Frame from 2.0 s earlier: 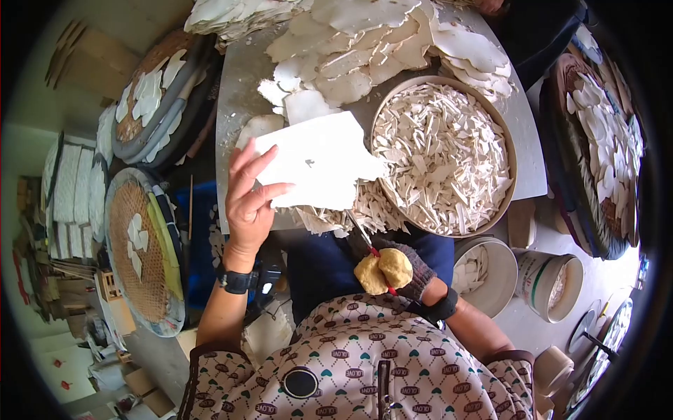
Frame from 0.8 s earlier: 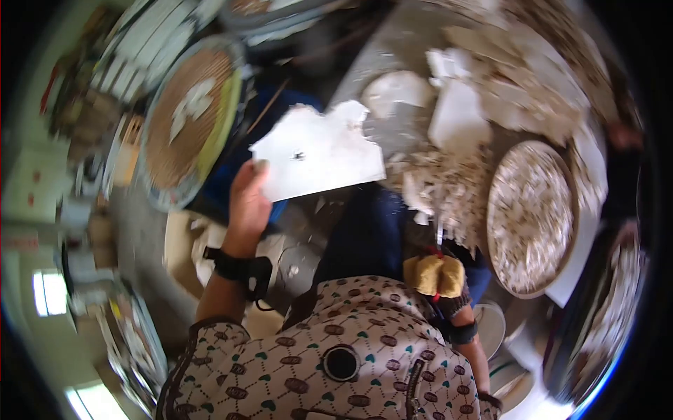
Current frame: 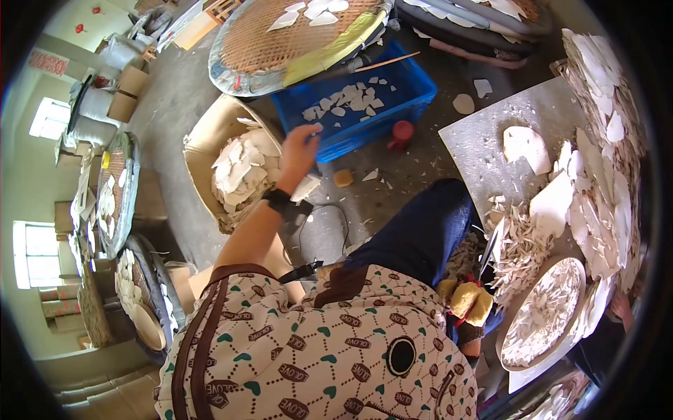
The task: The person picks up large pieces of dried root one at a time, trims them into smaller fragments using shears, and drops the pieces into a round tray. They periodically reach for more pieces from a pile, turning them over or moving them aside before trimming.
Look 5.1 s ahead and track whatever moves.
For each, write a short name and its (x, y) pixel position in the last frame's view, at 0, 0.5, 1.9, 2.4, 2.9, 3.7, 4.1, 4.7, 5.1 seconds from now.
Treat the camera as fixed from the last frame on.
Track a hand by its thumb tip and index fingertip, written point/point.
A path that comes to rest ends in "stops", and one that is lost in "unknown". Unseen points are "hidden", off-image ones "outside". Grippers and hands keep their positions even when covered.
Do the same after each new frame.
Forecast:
shears with yellow padded handles: (478, 283) (488, 299) (484, 310) (502, 305) (506, 293) (499, 298) (495, 292) (508, 297) (519, 295)
white root slice with angular edges: (551, 205) (551, 205) (550, 201) (546, 206) (526, 221) (548, 204) (532, 221) (521, 233) (536, 208)
left hand: (315, 139)/(316, 130) (538, 179)/(544, 174) (562, 193)/(564, 192) (547, 214)/(554, 210) (537, 231)/(543, 196) (553, 216)/(561, 211) (546, 219)/(546, 225) (538, 234)/(538, 239) (539, 213)/(548, 206)
right hand: (471, 290)/(467, 276) (472, 310)/(485, 295) (477, 315)/(480, 305) (499, 317)/(502, 303) (503, 306)/(503, 293) (493, 308)/(496, 295) (495, 294)/(496, 287) (504, 310)/(506, 294) (511, 305)/(511, 291)

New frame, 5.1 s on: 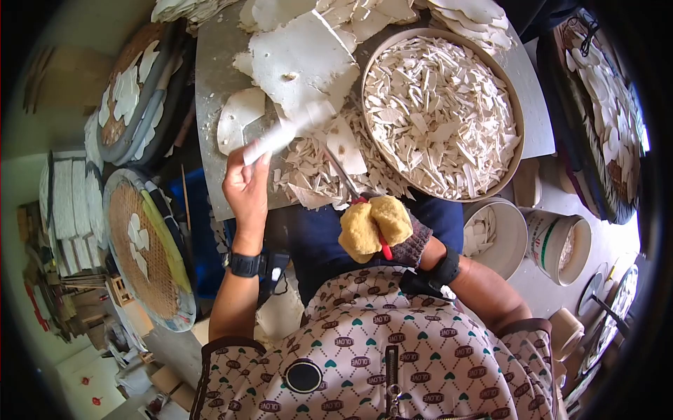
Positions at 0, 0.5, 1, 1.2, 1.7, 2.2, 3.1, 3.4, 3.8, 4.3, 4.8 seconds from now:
shears with yellow padded handles: (363, 204) (369, 206) (365, 213) (364, 215) (359, 210) (361, 226) (406, 206) (385, 217) (381, 207) stops
white root slice with angular edges: (286, 132) (310, 201) (289, 187) (285, 182) (282, 172) (303, 169) (355, 175) (314, 171) (327, 178) (327, 180) (327, 188)
left hand: (267, 160)/(260, 143) (305, 225)/(294, 202) (281, 211)/(253, 182) (277, 208)/(246, 178) (273, 191)/(244, 176) (289, 187)/(263, 163) (333, 183)/(313, 146) (296, 168)/(270, 148) (308, 173)/(282, 147) (309, 173)/(291, 139) (313, 180)/(301, 144)
right hand: (367, 224)/(351, 217) (377, 220)/(358, 206) (361, 239)/(348, 226) (364, 237)/(347, 228) (365, 227)/(348, 220) (364, 246)/(348, 236) (405, 229)/(395, 218) (383, 240)/(375, 230) (384, 231)/(370, 219) (377, 245)/(367, 223) (373, 243)/(368, 227)

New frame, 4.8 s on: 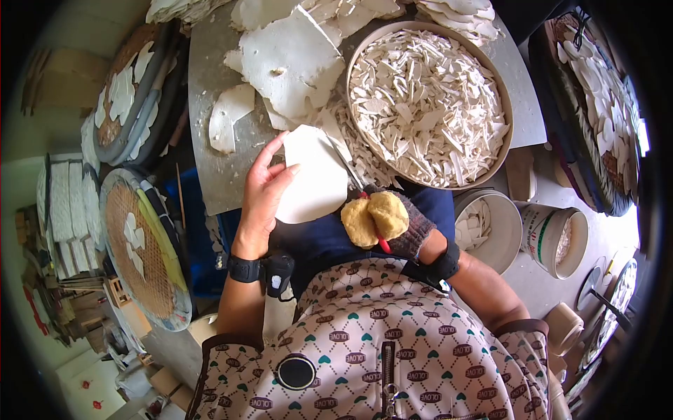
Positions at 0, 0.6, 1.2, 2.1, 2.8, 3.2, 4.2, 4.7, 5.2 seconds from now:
shears with yellow padded handles: (365, 197) (364, 199) (365, 196) (351, 211) (353, 217) (365, 236) (324, 246) (307, 268) (307, 282)
white root slice with angular edges: (311, 175) (310, 189) (295, 194) (257, 203) (107, 214) hidden hidden hidden hidden
small brown-spotted root offcut: hidden hidden hidden hidden hidden (326, 133) (230, 304) hidden hidden
left hand: (298, 169)/(287, 135) (301, 181)/(298, 146) (285, 201)/(282, 159) (255, 183)/(252, 168) (131, 217)/(130, 207) (317, 146)/(313, 150) (233, 312)/(228, 305) (239, 364)/(242, 359) (218, 277)/(218, 267)
right hand: (360, 231)/(355, 215) (358, 239)/(356, 219) (371, 216)/(356, 207) (366, 218)/(351, 227) (361, 243)/(353, 223) (367, 262)/(356, 238) (326, 264)/(321, 254) (313, 283)/(308, 273) (313, 296)/(305, 284)

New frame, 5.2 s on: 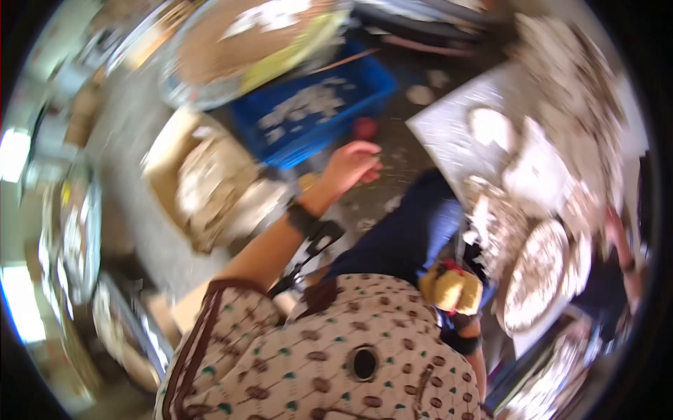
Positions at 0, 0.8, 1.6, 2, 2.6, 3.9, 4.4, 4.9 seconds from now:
shears with yellow padded handles: (454, 271) (486, 289) (482, 280) (494, 284) (487, 277) (518, 286) (543, 301) (527, 288)
large root slice with a knot hole: (537, 176) (542, 181) (563, 168) (563, 168) hidden hidden hidden hidden
bunch of white root slices: hidden (588, 163) (595, 168) (605, 165) (547, 164) stops
white root slice with a brown rim: hidden hidden hidden hidden hidden (535, 234) (556, 250) (519, 216)
left hand: (373, 159)/(376, 152) (531, 176)/(522, 167) (572, 173)/(590, 167) (586, 143)/(593, 139) (528, 130)/(523, 123) (540, 211)/(541, 204) (585, 234)/(567, 203) (518, 256)/(518, 231)
right hand: (443, 282)/(442, 267) (473, 299)/(479, 285) (476, 289)/(475, 279) (487, 295)/(487, 284) (480, 282)/(481, 273) (509, 299)/(509, 275) (525, 294)/(532, 276) (502, 287)/(513, 267)

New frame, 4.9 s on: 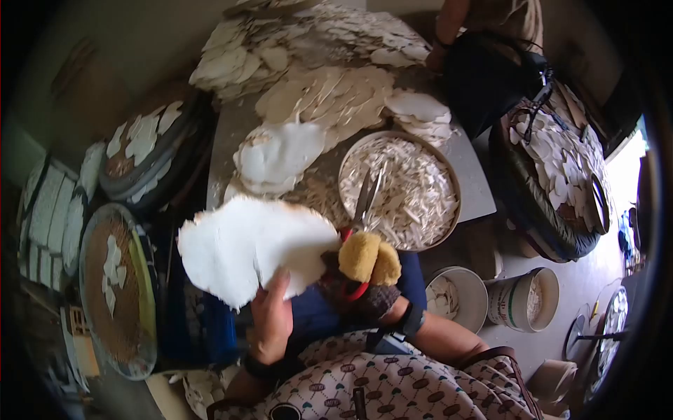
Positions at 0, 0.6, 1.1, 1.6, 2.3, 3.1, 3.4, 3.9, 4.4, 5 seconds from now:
shears with yellow padded handles: (360, 239) (347, 285) (343, 265) (332, 254) (331, 252) (324, 246) (323, 247) (349, 259) (408, 262) (403, 269)
white root slice with a brown rim: (258, 250) (272, 239) (291, 212) (296, 207) (295, 209) (288, 231) (284, 232) (306, 243) (375, 246) (368, 216)
left hand: (282, 271)/(275, 252) (278, 273)/(272, 242) (280, 242)/(260, 219) (280, 233)/(260, 210) (280, 229)/(262, 205) (281, 238)/(273, 209) (276, 237)/(271, 211) (298, 246)/(302, 215) (370, 242)/(370, 204) (361, 223)/(347, 193)
right hand: (333, 277)/(324, 254) (360, 288)/(343, 285) (354, 267)/(337, 266) (341, 262)/(325, 261) (331, 265)/(319, 263) (328, 264)/(315, 259) (320, 265)/(312, 260) (346, 280)/(341, 268) (404, 283)/(396, 269) (394, 287)/(391, 276)

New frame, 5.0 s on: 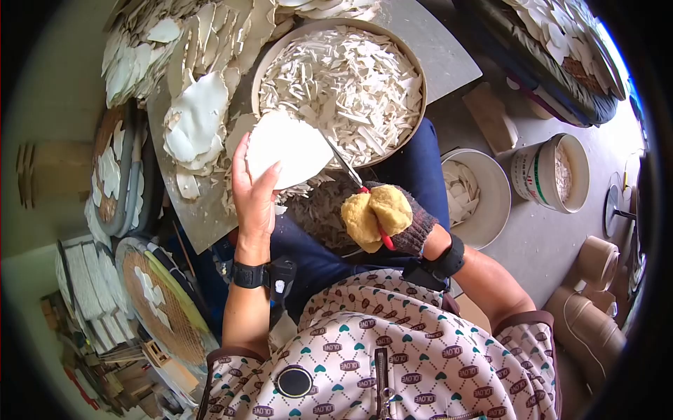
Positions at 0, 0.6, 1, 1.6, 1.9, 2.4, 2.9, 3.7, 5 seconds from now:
shears with yellow padded handles: (365, 193) (360, 194) (354, 197) (340, 206) (333, 209) (327, 218) (320, 216) (312, 226) (335, 207)
white root slice with a brown rim: (287, 150) (291, 159) (287, 166) (277, 192) (266, 195) (256, 201) (257, 199) (253, 207) (255, 210)
left hand: (277, 165)/(251, 135) (282, 172)/(266, 134) (281, 177)/(258, 148) (272, 200)/(254, 171) (262, 205)/(243, 172) (246, 208)/(225, 197) (247, 206)/(227, 188) (242, 205)/(237, 184) (236, 221)/(241, 194)
right hand: (360, 220)/(353, 206) (363, 215)/(347, 206) (352, 223)/(346, 213) (339, 233)/(333, 221) (334, 231)/(325, 226) (331, 253)/(325, 230) (321, 242)/(316, 233) (318, 252)/(308, 245) (346, 218)/(334, 215)

